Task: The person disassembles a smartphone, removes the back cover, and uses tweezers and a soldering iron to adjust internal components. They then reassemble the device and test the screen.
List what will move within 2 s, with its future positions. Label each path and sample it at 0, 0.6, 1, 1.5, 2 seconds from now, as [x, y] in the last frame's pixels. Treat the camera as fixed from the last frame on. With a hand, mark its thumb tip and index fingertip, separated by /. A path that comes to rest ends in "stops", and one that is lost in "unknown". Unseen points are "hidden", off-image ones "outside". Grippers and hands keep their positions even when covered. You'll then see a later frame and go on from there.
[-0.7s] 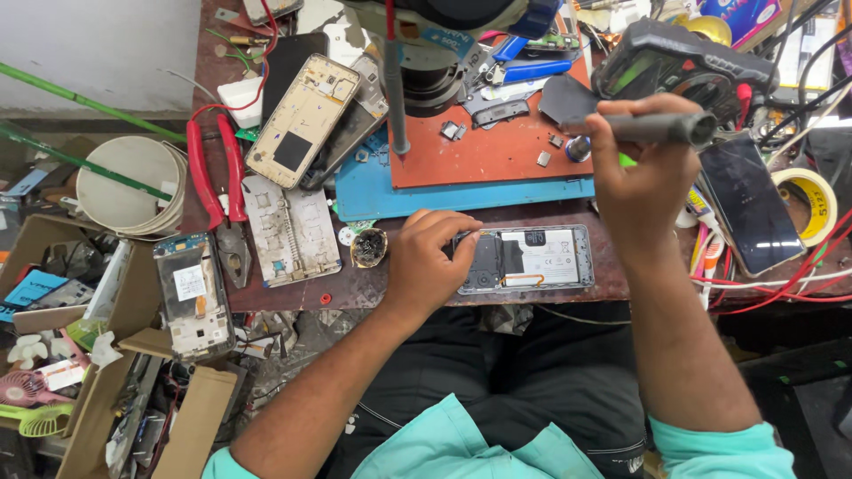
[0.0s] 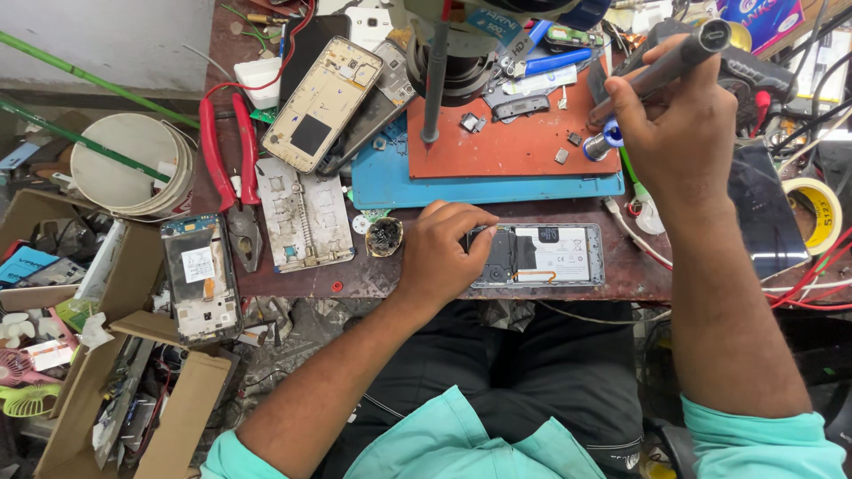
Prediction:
grey electric screwdriver: [662, 72] [679, 68] [702, 179] [643, 212] [651, 213]
left hand: [489, 230]/[491, 223] [489, 231]/[491, 224] [510, 240]/[501, 224] [514, 259]/[509, 239] [512, 251]/[509, 241]
right hand: [624, 85]/[665, 60] [638, 80]/[678, 58] [698, 170]/[737, 161] [634, 204]/[652, 196] [639, 203]/[660, 196]

